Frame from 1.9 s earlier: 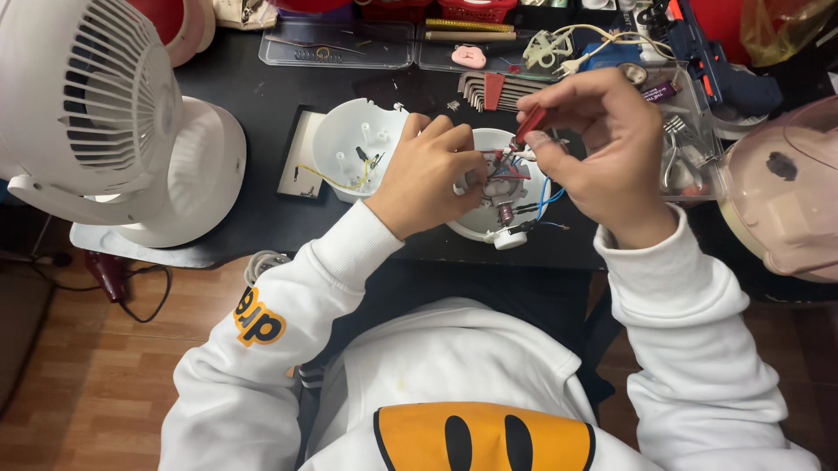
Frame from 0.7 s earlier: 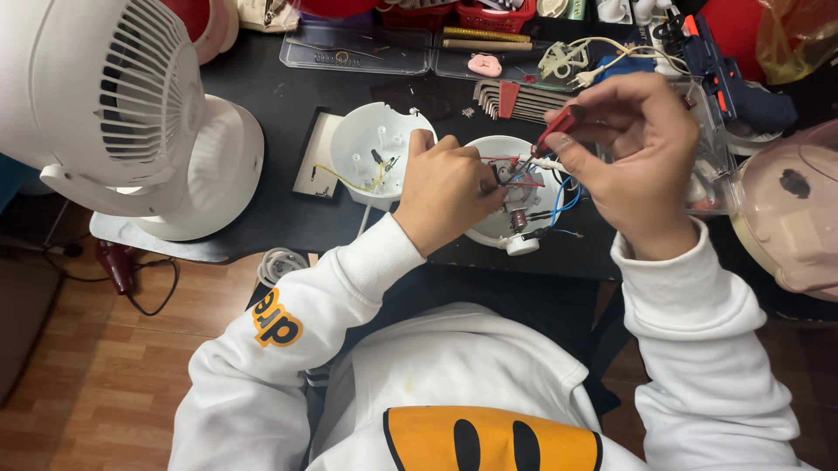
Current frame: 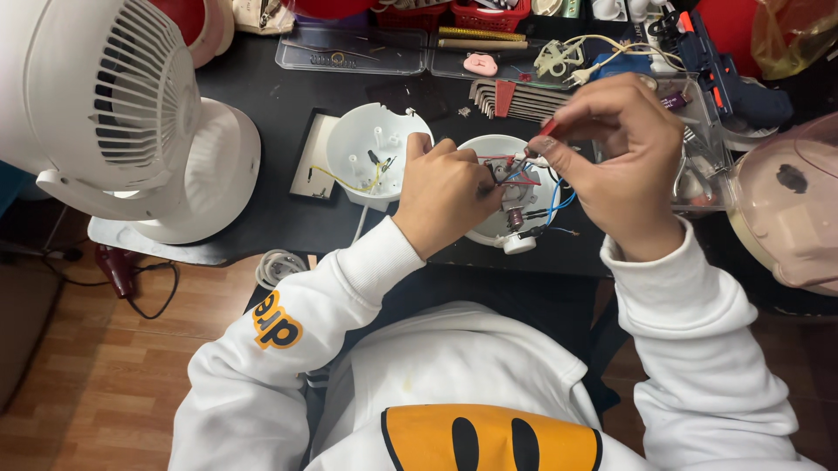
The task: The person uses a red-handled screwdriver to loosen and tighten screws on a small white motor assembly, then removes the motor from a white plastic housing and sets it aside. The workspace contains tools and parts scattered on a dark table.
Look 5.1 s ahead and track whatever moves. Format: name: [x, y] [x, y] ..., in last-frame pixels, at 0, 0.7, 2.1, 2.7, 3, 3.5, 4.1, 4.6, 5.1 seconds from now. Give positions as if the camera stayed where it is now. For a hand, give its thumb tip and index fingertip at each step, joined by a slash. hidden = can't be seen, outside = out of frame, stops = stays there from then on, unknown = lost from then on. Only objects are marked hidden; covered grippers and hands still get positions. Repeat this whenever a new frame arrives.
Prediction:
red-handled screwdriver: [537, 143] [535, 144] [547, 138] [576, 124] [576, 123] [577, 122] [575, 126] [566, 132] [564, 133]
left hand: [501, 180]/[480, 191] [497, 196]/[492, 192] [503, 182]/[480, 196] [493, 177]/[476, 197] [499, 180]/[486, 198] [288, 51]/[287, 58] [308, 120]/[320, 122] [305, 118]/[318, 119] [291, 110]/[309, 108]
right hand: [528, 135]/[562, 119] [537, 134]/[556, 122] [556, 123]/[580, 107] [591, 99]/[628, 87] [592, 99]/[626, 87] [594, 95]/[628, 87] [591, 103]/[620, 93] [579, 109]/[604, 102] [577, 109]/[603, 104]

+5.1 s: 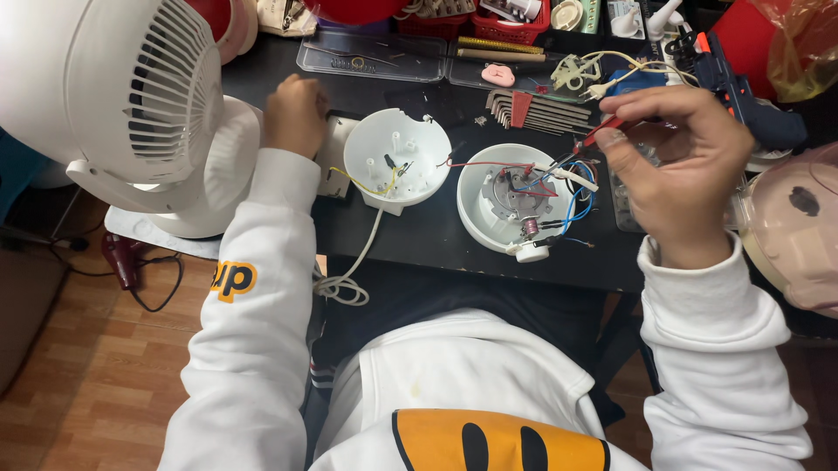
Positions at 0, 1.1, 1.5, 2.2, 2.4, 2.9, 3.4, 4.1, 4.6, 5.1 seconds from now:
red-handled screwdriver: [585, 143] [577, 156] [575, 157] stops
left hand: [309, 110]/[326, 108] [510, 199]/[506, 198] [515, 201]/[508, 200] [512, 203]/[516, 200] stops
right hand: [600, 120]/[627, 116] [584, 145]/[590, 132] [591, 147]/[584, 136] [587, 144]/[587, 134] [570, 137]/[582, 117] [573, 141]/[587, 123] [556, 136]/[588, 116] [576, 147]/[582, 119] [567, 133]/[581, 92] [572, 132]/[582, 116]

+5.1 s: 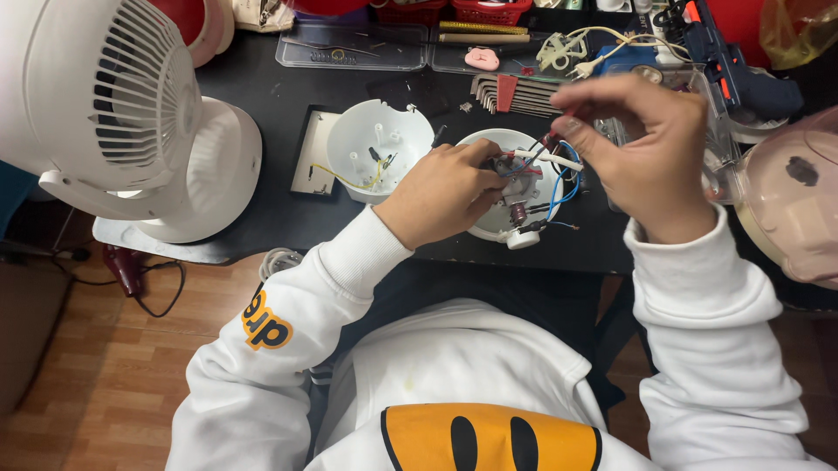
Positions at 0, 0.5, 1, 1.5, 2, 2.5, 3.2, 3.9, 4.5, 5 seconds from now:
red-handled screwdriver: [551, 136] [555, 135] [553, 137] [549, 134] [550, 131] [543, 139] [543, 143] [541, 145] [543, 145] [547, 153]
left hand: [496, 192]/[505, 186] [501, 214]/[499, 188] [491, 214]/[496, 190] [491, 213]/[500, 181] [490, 212]/[500, 185] [483, 220]/[491, 201] [485, 215]/[492, 199] [501, 189]/[502, 184] [497, 189]/[503, 186] [496, 183]/[503, 183]
right hand: [551, 115]/[560, 97] [549, 115]/[585, 98] [542, 127]/[580, 102] [550, 124]/[571, 103] [561, 116]/[577, 92] [558, 127]/[572, 97] [560, 135]/[567, 109] [541, 145]/[563, 114] [562, 134]/[570, 119] [541, 139]/[570, 128]

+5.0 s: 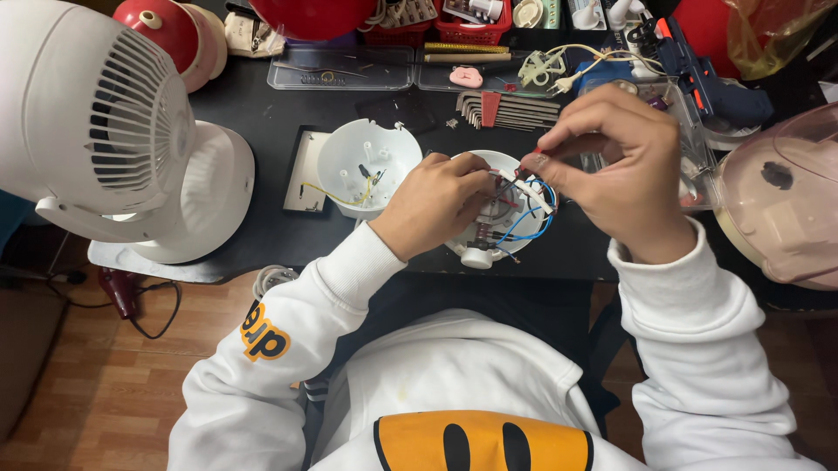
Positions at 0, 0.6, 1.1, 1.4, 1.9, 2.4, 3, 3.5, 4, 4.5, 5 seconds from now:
right hand: [519, 153]/[545, 142] [515, 158]/[544, 142] [515, 159]/[534, 147] [530, 149]/[540, 125] [512, 159]/[529, 140] [517, 150]/[532, 144] [545, 137]/[539, 125] [521, 150]/[544, 127] [513, 153]/[538, 148] [509, 168]/[532, 146] [537, 144]/[544, 129]

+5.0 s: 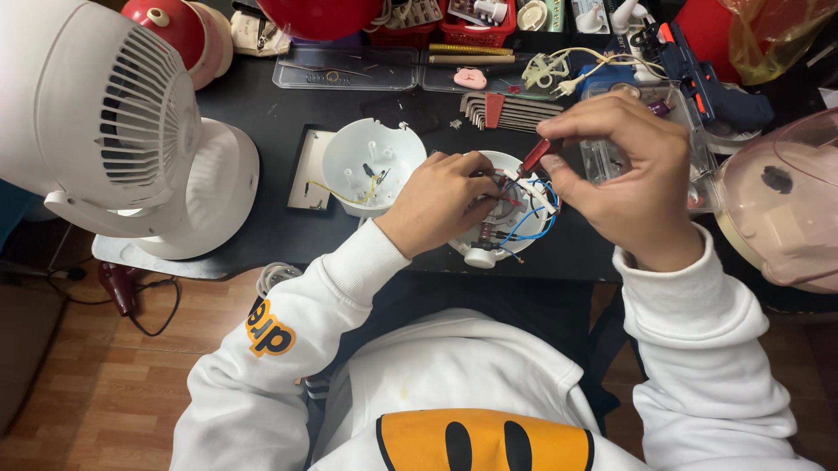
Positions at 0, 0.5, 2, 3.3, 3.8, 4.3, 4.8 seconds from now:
red-handled screwdriver: [526, 165] [526, 167] [552, 161] [543, 173] [546, 167] [556, 166] [556, 166]
left hand: [495, 204]/[495, 197] [497, 204]/[494, 197] [297, 119]/[308, 120] [296, 134]/[308, 130] [392, 112]/[407, 104] [477, 233]/[506, 167] [478, 233]/[497, 220]
right hand: [542, 144]/[549, 130] [547, 142]/[538, 150] [576, 121]/[593, 124] [560, 136]/[576, 137] [573, 129]/[587, 132] [584, 124]/[599, 127] [585, 121]/[601, 127]

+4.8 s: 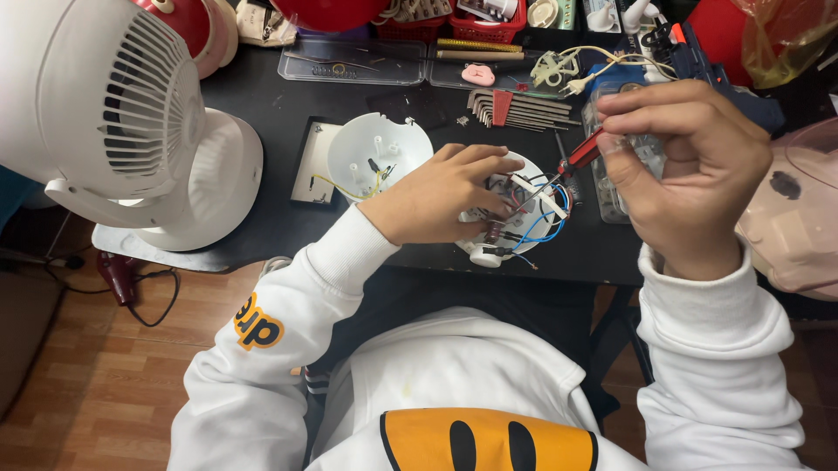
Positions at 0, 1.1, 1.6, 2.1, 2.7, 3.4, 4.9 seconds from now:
red-handled screwdriver: [568, 165] [565, 165] [568, 164] [572, 148] [550, 208] [536, 251] [560, 199]
white plastic housing with wired motor: [498, 205] [497, 202] [509, 194] [526, 214] [520, 226] [514, 230] [527, 223]
left hand: [484, 231]/[503, 218] [510, 234]/[462, 232] [470, 218]/[466, 208] [492, 205]/[494, 181] [493, 199]/[496, 187] [491, 194]/[503, 182] [489, 194]/[499, 177]
right hand: [600, 119]/[616, 125] [593, 119]/[608, 122] [592, 120]/[609, 121] [601, 118]/[612, 104] [556, 223]/[551, 202] [556, 285]/[540, 276] [584, 204]/[566, 204]

